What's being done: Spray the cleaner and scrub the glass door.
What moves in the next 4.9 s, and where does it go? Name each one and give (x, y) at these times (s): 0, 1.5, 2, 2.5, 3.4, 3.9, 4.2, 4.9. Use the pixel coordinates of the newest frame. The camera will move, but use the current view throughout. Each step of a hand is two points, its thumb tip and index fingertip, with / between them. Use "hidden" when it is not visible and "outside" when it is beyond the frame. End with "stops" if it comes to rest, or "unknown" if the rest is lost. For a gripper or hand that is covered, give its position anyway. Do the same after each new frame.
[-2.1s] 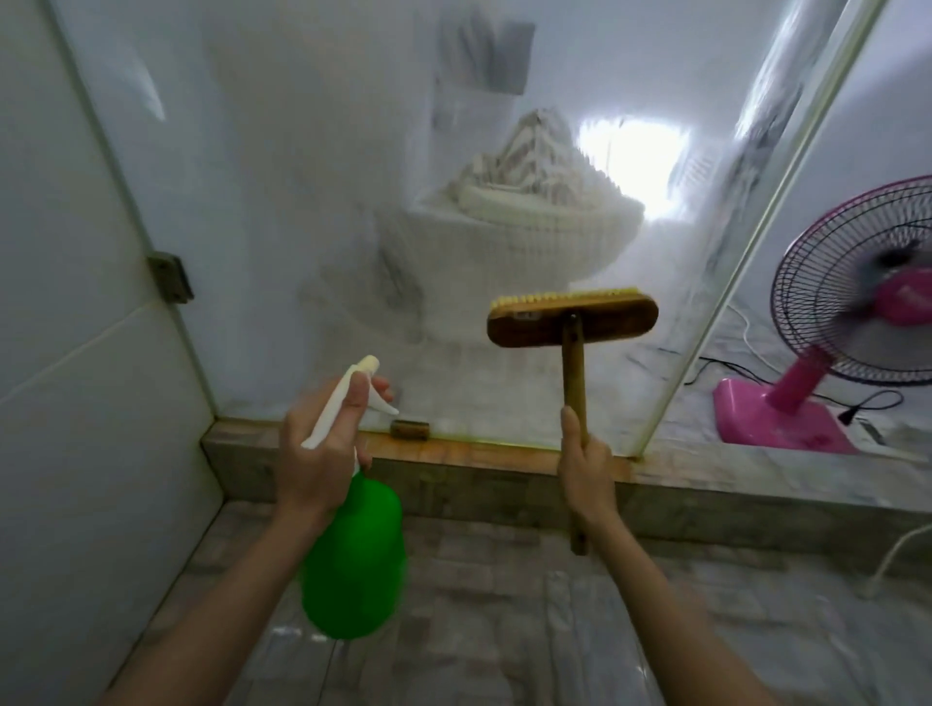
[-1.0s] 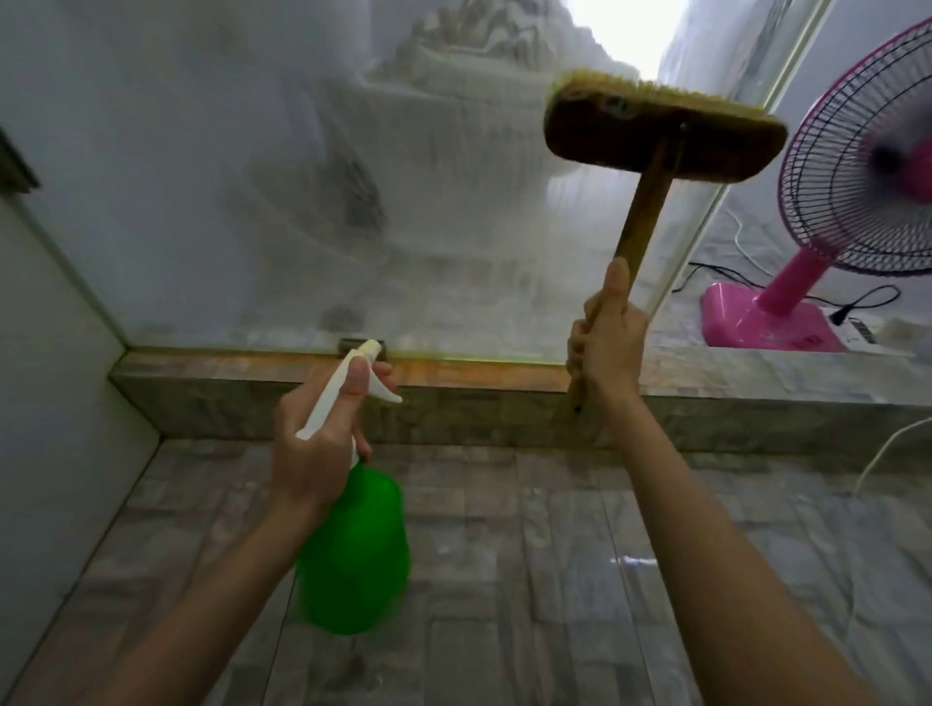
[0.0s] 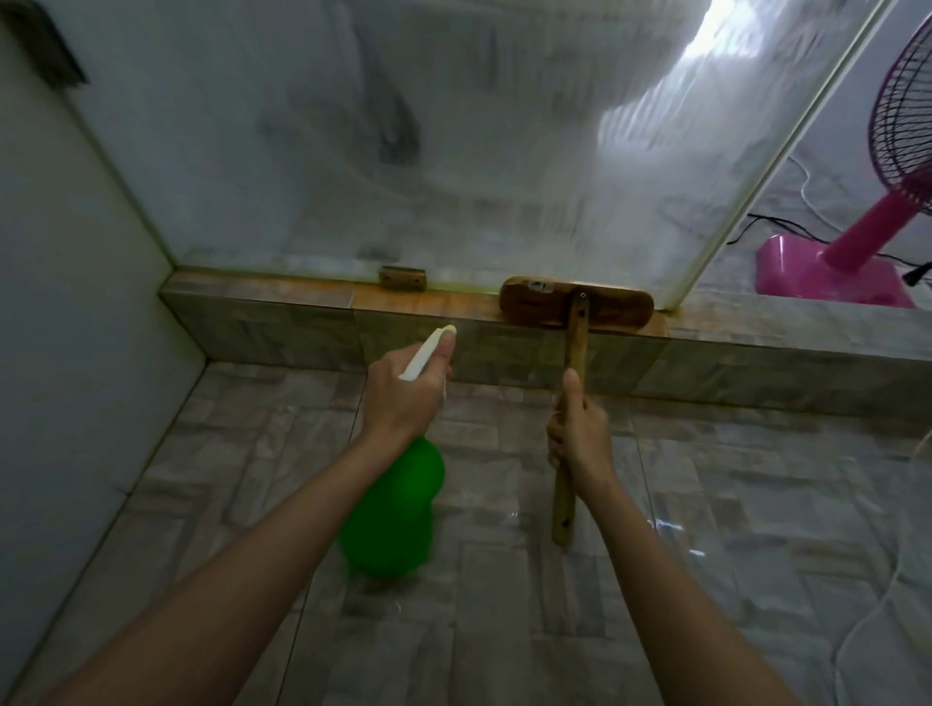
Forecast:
green spray bottle: (396, 483) (353, 481) (204, 505) (86, 525) (97, 513) (120, 508) (130, 498) (210, 375)
wooden scrub brush: (575, 349) (513, 344) (379, 329) (271, 313) (150, 232) (122, 229) (273, 242) (251, 106)
left hand: (443, 331)/(450, 379) (369, 317)/(397, 335) (193, 335)/(233, 346) (47, 350)/(109, 358) (51, 333)/(111, 342) (78, 332)/(133, 342) (85, 319)/(144, 325) (125, 176)/(202, 217)
right hand: (568, 373)/(557, 416) (503, 338)/(495, 380) (372, 329)/(371, 373) (256, 323)/(257, 366) (176, 257)/(220, 262) (228, 266)/(131, 216) (360, 279)/(290, 226) (357, 172)/(314, 98)

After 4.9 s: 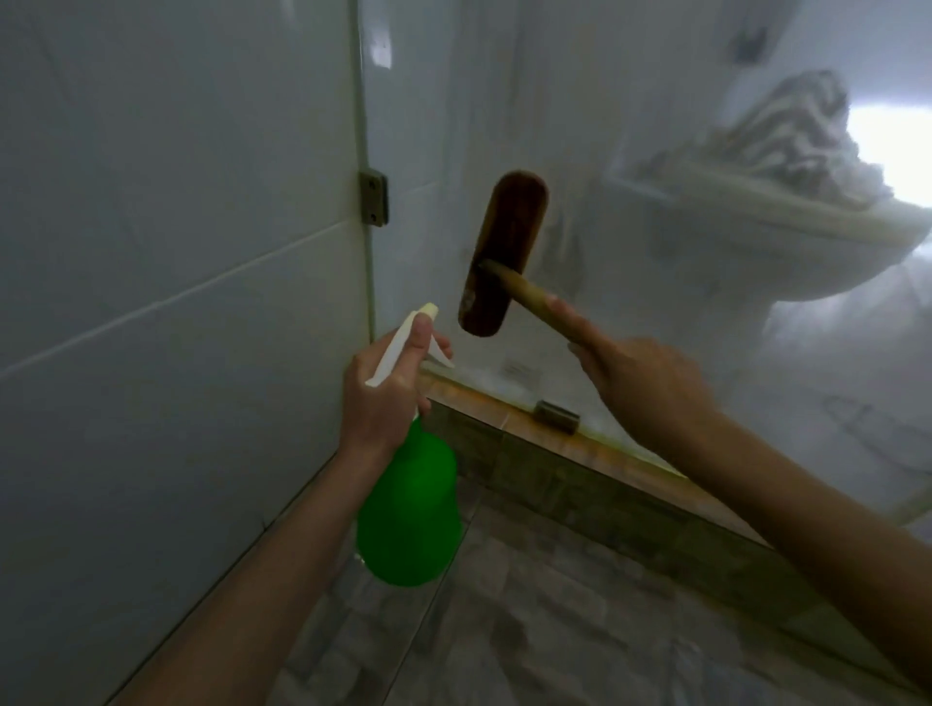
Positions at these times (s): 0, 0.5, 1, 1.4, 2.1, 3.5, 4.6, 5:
green spray bottle: (409, 479) (351, 518) (361, 539) (453, 589) (594, 598) (672, 347) (820, 21) hidden
wooden scrub brush: (513, 280) (520, 246) (649, 346) (720, 367) (901, 337) outside outside outside
left hand: (416, 315)/(446, 349) (367, 339)/(395, 373) (386, 347)/(423, 374) (478, 389)/(518, 427) (632, 388)/(662, 426) (761, 16)/(801, 47) outside unknown
right hand: (577, 344)/(563, 284) (589, 314)/(572, 251) (722, 435)/(712, 367) (782, 465)/(790, 390) (888, 455)/outside outside outside outside

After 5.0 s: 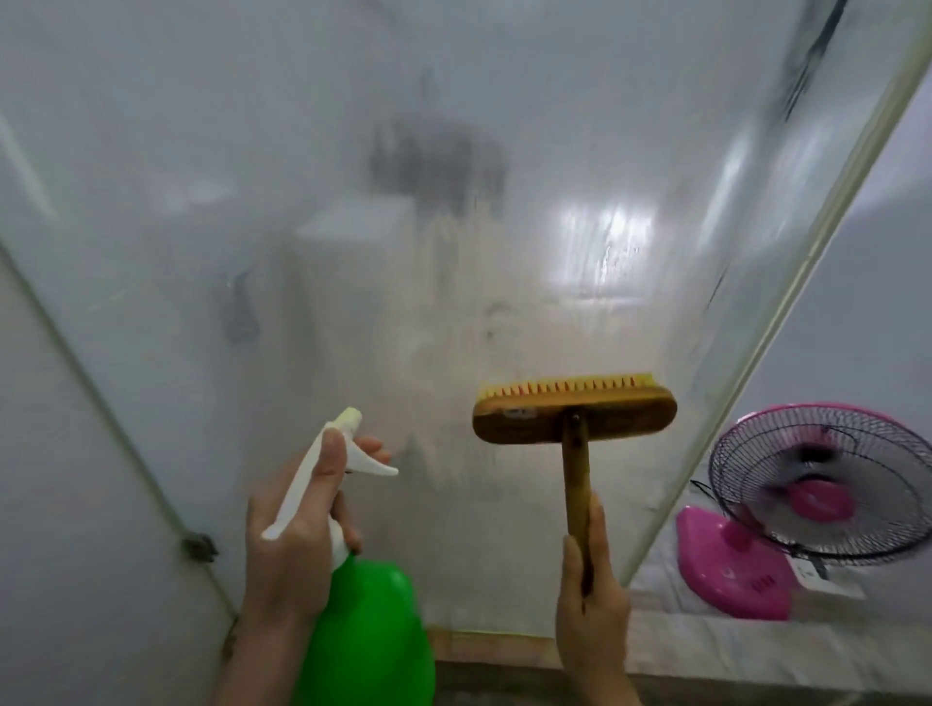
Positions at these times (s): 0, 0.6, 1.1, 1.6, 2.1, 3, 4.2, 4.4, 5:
green spray bottle: (363, 607) (225, 384) hidden hidden hidden hidden hidden hidden hidden
wooden scrub brush: (577, 448) (629, 53) outside hidden hidden hidden hidden hidden hidden
left hand: (322, 433)/(375, 428) outside/(349, 139) unknown
right hand: (559, 538)/(588, 493) (628, 199)/(667, 125) outside unknown

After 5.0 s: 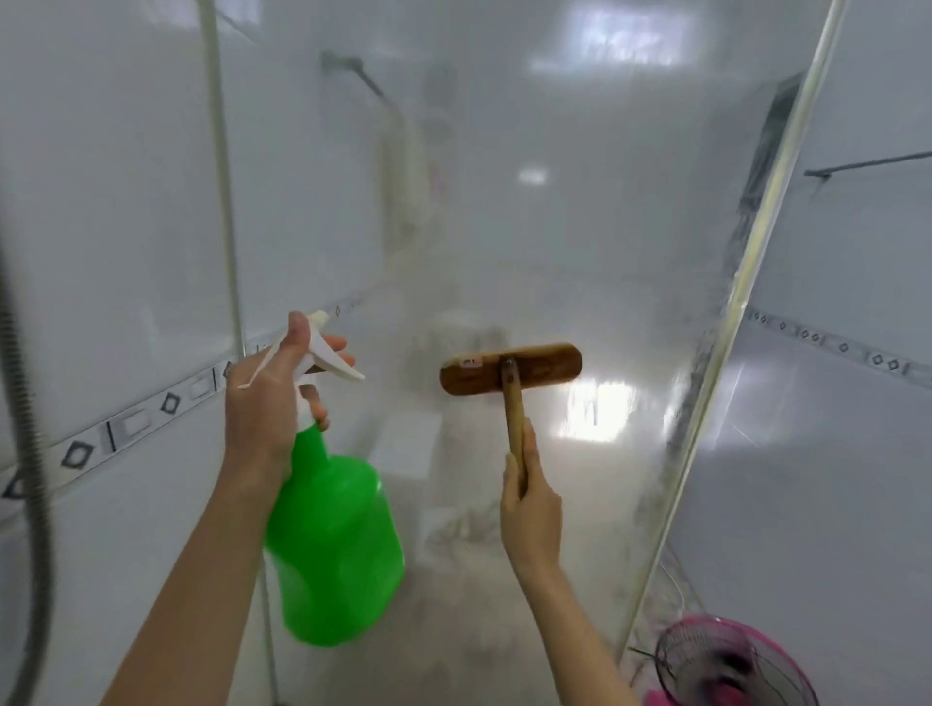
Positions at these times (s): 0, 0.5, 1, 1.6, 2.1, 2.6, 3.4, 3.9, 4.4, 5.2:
green spray bottle: (329, 514) (246, 547) (197, 567) (238, 552) (331, 559) (458, 570) (538, 674) (468, 697) outside outside
wooden scrub brush: (514, 405) (404, 377) (297, 330) (316, 230) (497, 210) (642, 261) (649, 503) (610, 552) (606, 620) (397, 571)
left hand: (295, 308)/(337, 328) (227, 368)/(273, 394) (176, 388)/(227, 411) (214, 378)/(258, 396) (309, 382)/(348, 407) (431, 398)/(453, 417) (493, 499)/(510, 512) (419, 553)/(438, 564) (399, 599)/(419, 608) (291, 622)/(316, 622)
right hand: (507, 459)/(527, 419) (400, 431)/(412, 393) (331, 379)/(328, 338) (356, 286)/(352, 245) (509, 272)/(523, 229) (642, 324)/(661, 283) (672, 569)/(676, 523) (644, 604)/(636, 561) (643, 647)/(623, 626) (438, 605)/(431, 575)

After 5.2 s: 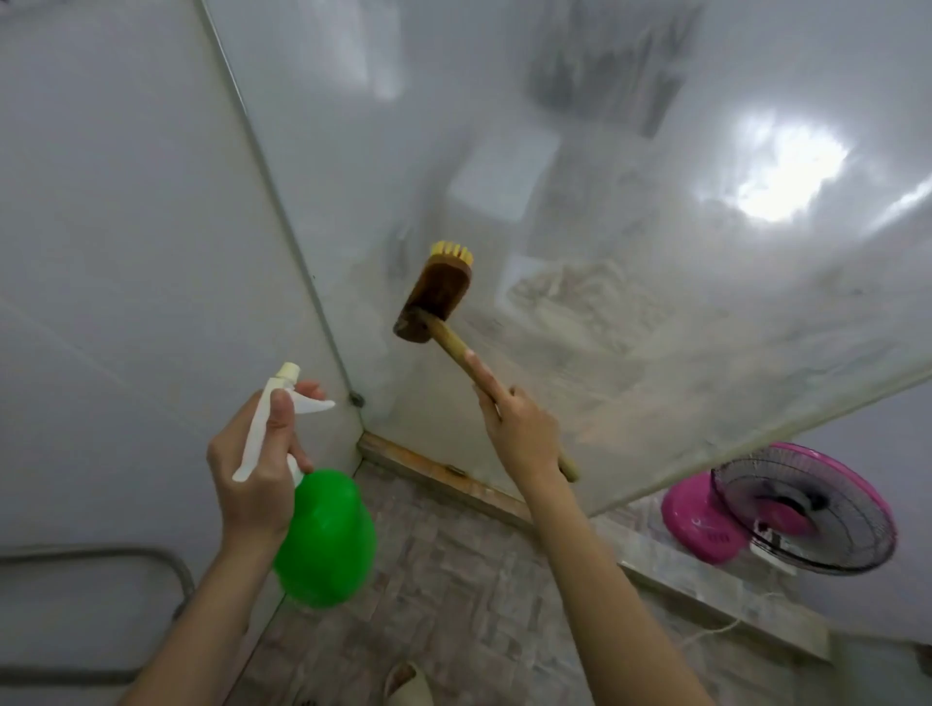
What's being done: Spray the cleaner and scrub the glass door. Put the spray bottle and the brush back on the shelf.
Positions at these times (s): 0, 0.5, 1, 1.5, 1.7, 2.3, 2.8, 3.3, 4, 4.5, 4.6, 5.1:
green spray bottle: (320, 512) (274, 498) (336, 512) outside outside hidden hidden hidden hidden hidden hidden hidden
wooden scrub brush: (446, 336) (372, 269) (383, 248) (370, 441) (309, 656) outside outside outside outside outside outside outside
left hand: (272, 389)/(314, 390) (220, 378)/(265, 377) (263, 403)/(303, 395) outside outside unknown
right hand: (490, 387)/(489, 351) (415, 326)/(415, 283) (435, 314)/(434, 264) (438, 467)/(409, 430) (391, 645)/(346, 606) outside outside outside outside outside outside outside

